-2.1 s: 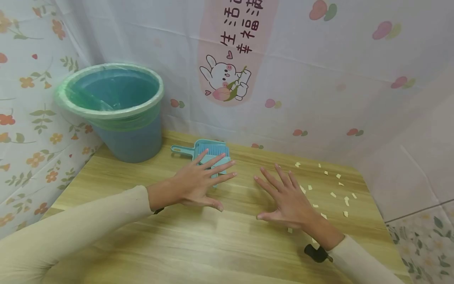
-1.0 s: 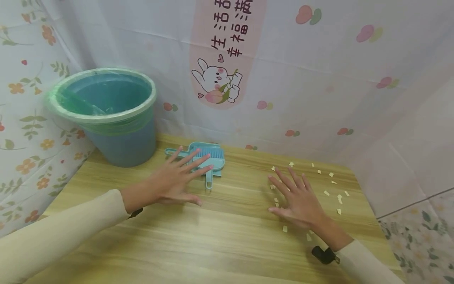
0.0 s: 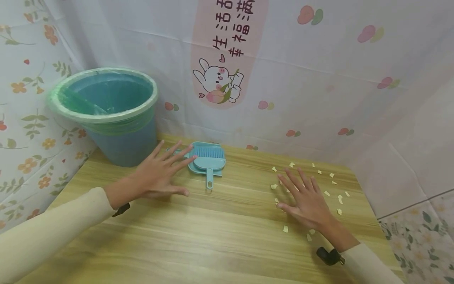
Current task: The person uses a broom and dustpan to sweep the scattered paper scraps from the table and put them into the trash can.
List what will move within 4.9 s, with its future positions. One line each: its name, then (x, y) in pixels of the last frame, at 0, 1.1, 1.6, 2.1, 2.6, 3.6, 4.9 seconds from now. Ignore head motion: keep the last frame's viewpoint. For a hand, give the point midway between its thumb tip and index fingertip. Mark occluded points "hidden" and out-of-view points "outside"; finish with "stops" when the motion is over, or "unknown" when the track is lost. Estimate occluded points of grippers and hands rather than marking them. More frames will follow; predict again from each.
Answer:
light blue dustpan: (204, 158) (204, 158) (203, 157) (203, 157) (203, 156) (203, 158) (213, 182)
small light blue hand broom: (210, 161) (210, 161) (208, 160) (209, 160) (208, 160) (207, 161) (220, 186)
left hand: (195, 173) (185, 151) (185, 154) (187, 155) (188, 156) (188, 157) (197, 180)
right hand: (281, 189) (232, 169) (217, 168) (209, 169) (207, 169) (208, 171) (227, 202)

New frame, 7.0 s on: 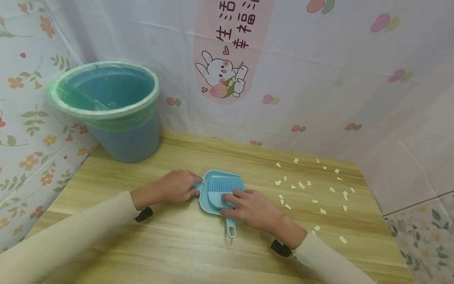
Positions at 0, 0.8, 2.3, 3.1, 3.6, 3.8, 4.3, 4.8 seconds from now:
small light blue hand broom: (226, 195) (255, 178) (323, 223) (291, 201) (281, 191) (286, 192) (292, 198) (295, 199)
bunch of pale yellow paper scraps: (298, 186) (298, 186) (298, 186) (282, 202) (269, 199) stops
right hand: (231, 211) (256, 180) (324, 212) (295, 189) (287, 179) (292, 177) (296, 185) (296, 187)

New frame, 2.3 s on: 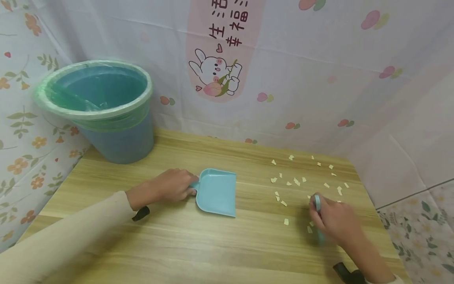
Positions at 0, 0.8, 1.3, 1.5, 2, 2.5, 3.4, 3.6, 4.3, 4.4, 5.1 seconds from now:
small light blue hand broom: (318, 219) (286, 198) (276, 188) (281, 189) (288, 195) (290, 196) (281, 192) (276, 190) (275, 196) (272, 195) (278, 187)
bunch of pale yellow paper scraps: (287, 193) (277, 199) (264, 196) (264, 196) (264, 196) (264, 196) (264, 196) (264, 195) (262, 196) (262, 196) (258, 191)
right hand: (319, 208) (290, 186) (282, 176) (287, 174) (291, 182) (291, 184) (276, 180) (271, 180) (278, 184) (276, 183) (280, 170)

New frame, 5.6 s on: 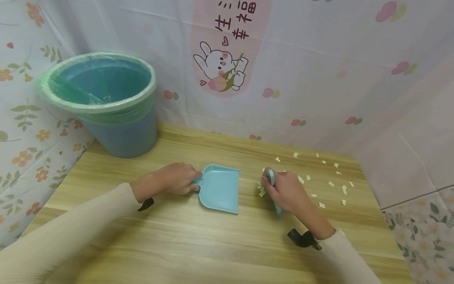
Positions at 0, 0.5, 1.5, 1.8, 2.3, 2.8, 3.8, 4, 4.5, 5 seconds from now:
small light blue hand broom: (272, 191) (262, 191) (235, 182) (240, 177) (269, 175) (289, 170) (284, 164) (278, 166) (263, 181) (279, 180)
bunch of pale yellow paper scraps: (261, 190) (254, 189) (223, 182) stops
right hand: (269, 182) (256, 179) (234, 169) (244, 165) (272, 161) (289, 155) (276, 155) (269, 159) (259, 179) (277, 170)

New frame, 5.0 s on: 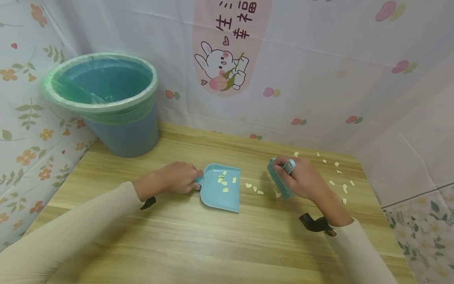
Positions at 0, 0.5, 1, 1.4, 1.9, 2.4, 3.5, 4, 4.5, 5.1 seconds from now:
small light blue hand broom: (280, 178) (292, 190) (274, 188) (266, 185) (284, 187) (270, 188) (239, 179) (243, 174) (267, 183) (270, 187)
right hand: (278, 169) (289, 179) (275, 173) (268, 169) (283, 176) (266, 175) (238, 163) (246, 159) (272, 165) (274, 170)

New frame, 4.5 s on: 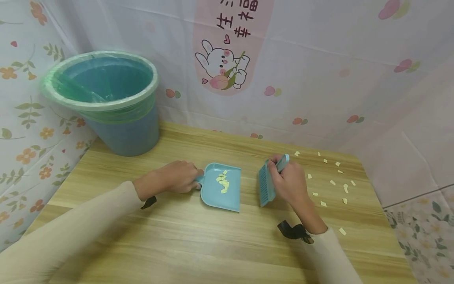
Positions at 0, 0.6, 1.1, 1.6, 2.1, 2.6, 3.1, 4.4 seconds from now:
light blue dustpan: (221, 187) (220, 187) (221, 187) (222, 187) (224, 182) (223, 169) (220, 150) (143, 77)
bunch of pale yellow paper scraps: (223, 181) (223, 181) (223, 181) (225, 182) (226, 176) (225, 164) (222, 145) (148, 75)
left hand: (201, 184) (201, 185) (200, 186) (202, 185) (201, 180) (198, 169) (191, 151) (109, 84)

